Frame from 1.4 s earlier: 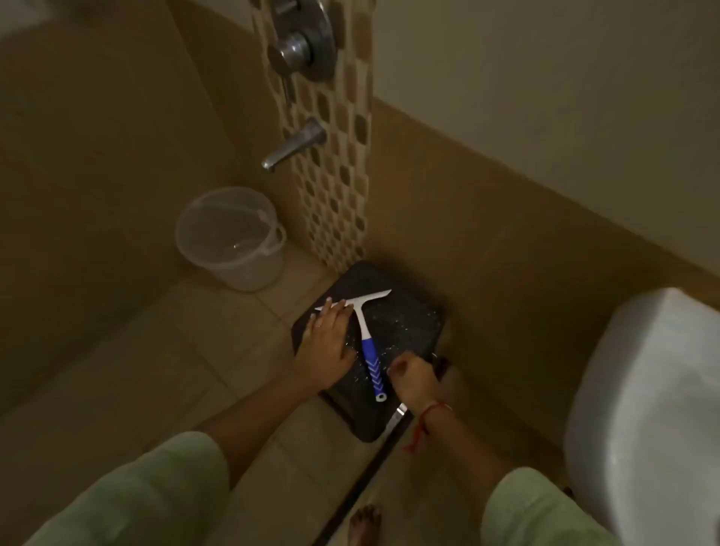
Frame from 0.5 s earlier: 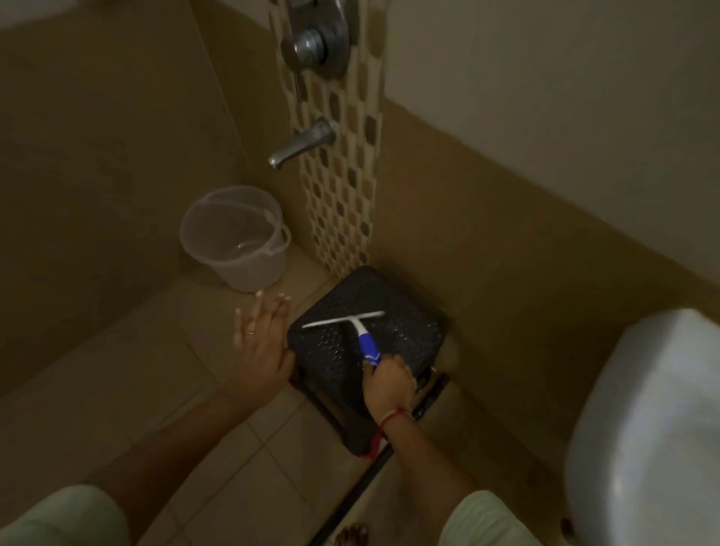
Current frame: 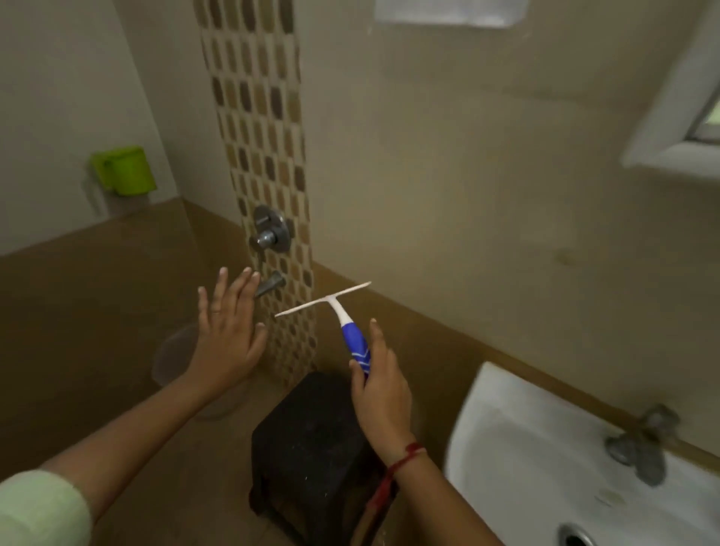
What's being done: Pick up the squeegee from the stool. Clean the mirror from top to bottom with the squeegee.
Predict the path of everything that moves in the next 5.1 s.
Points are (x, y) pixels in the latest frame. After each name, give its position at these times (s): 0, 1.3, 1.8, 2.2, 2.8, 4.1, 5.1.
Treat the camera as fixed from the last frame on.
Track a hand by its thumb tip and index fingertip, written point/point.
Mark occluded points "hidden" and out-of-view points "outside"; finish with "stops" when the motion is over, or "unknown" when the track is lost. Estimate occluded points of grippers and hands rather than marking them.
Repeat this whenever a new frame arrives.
left hand: (264, 322)/(254, 274) outside outside outside outside outside outside

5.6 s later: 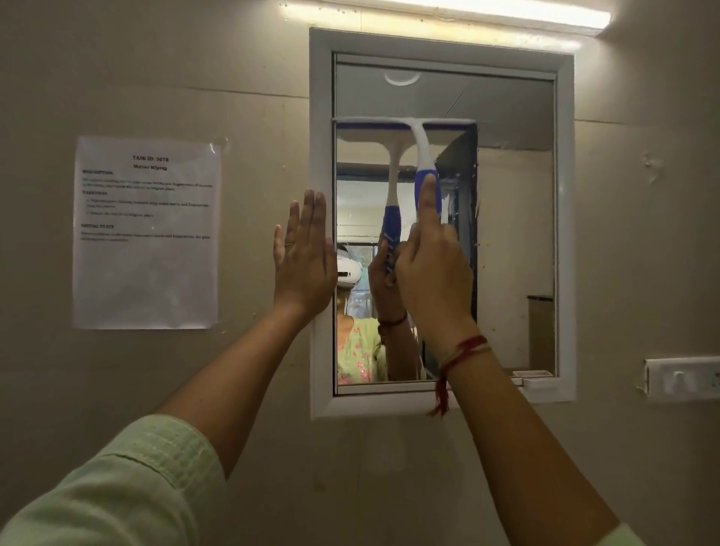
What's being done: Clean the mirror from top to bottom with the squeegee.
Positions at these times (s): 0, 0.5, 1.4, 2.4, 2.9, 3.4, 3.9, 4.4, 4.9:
blue and white squeegee: (425, 168) (423, 177) (423, 204) (424, 226) (424, 248) (422, 260) (421, 292) (419, 314) (421, 338)
right hand: (407, 229)/(441, 173) (402, 236)/(440, 186) (400, 264)/(437, 216) (400, 283)/(437, 240) (406, 312)/(438, 261) (400, 321)/(435, 275) (396, 358)/(428, 311) (394, 379)/(422, 332) (393, 405)/(423, 355)

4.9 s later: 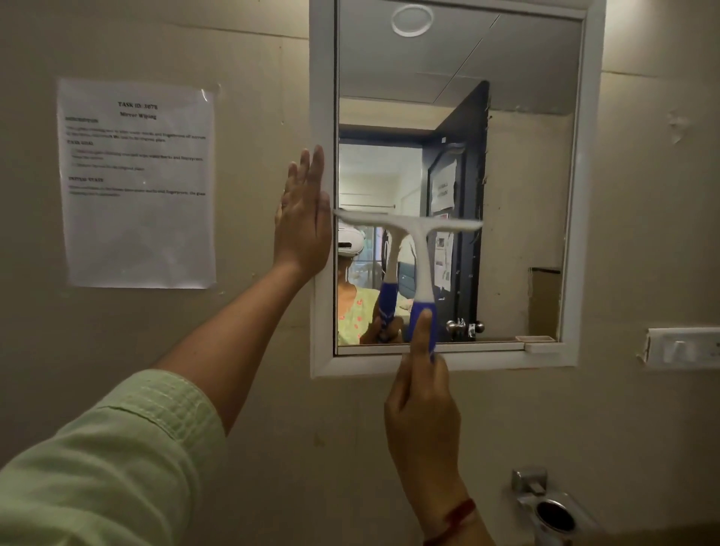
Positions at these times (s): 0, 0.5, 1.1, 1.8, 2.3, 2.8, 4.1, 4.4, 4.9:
blue and white squeegee: (424, 297) (424, 315) (430, 307) (426, 321) (426, 336) (424, 374) (427, 363) (423, 423) (425, 438)
right hand: (393, 364)/(426, 314) (392, 381)/(426, 329) (399, 378)/(432, 324) (395, 390)/(428, 340) (397, 401)/(431, 355) (393, 440)/(423, 393) (408, 429)/(437, 381) (393, 492)/(426, 439) (399, 511)/(428, 457)

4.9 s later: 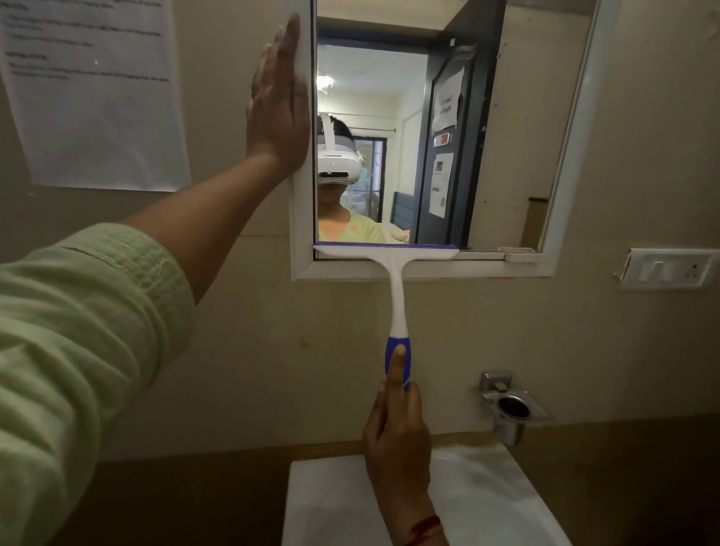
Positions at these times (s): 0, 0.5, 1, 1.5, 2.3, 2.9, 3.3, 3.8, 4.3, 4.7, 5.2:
blue and white squeegee: (398, 332) (460, 238) outside outside outside outside (498, 67) (495, 82) (492, 102) (489, 166) (478, 201)
left hand: (294, 74)/(284, 29) (296, 71)/(289, 21) (297, 71)/(286, 13) (298, 71)/(285, 14) (298, 73)/(285, 14) (298, 74)/(285, 18) stops
right hand: (370, 391)/(399, 346) (427, 300)/(466, 252) outside outside (467, 61)/outside (477, 74)/outside (465, 144)/(507, 83) (462, 158)/(505, 98) (462, 175)/(502, 116) (454, 232)/(492, 181) (447, 265)/(482, 215)

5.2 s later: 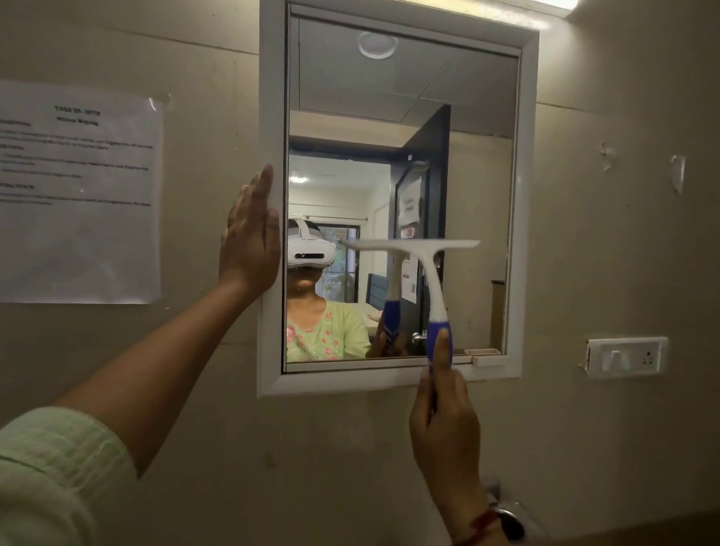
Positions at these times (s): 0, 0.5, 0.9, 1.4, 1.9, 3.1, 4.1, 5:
blue and white squeegee: (439, 317) (452, 362) (449, 408) (448, 421) (453, 431) (484, 224) (496, 98) (492, 130)
right hand: (416, 380)/(443, 332) (425, 424)/(456, 374) (425, 474)/(454, 418) (422, 488)/(450, 435) (428, 502)/(457, 447) (469, 278)/(499, 232) (483, 150)/(513, 101) (478, 182)/(509, 135)

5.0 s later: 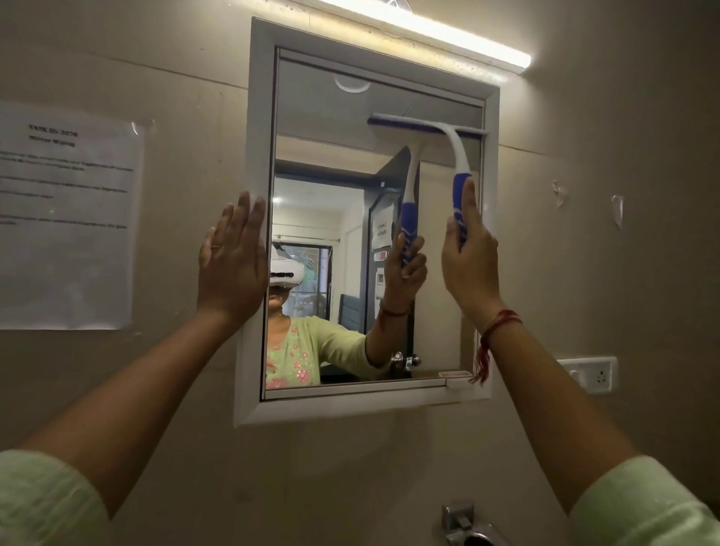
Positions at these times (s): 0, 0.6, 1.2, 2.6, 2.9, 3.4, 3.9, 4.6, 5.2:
blue and white squeegee: (462, 172) (462, 211) (455, 277) (454, 319) (453, 369) (453, 382) (454, 413) (454, 403) (456, 435)
right hand: (450, 217)/(476, 178) (447, 257)/(474, 217) (438, 326)/(465, 290) (435, 368)/(464, 331) (434, 419)/(462, 382) (433, 434)/(460, 398) (432, 467)/(459, 427) (434, 460)/(460, 420) (440, 494)/(466, 452)

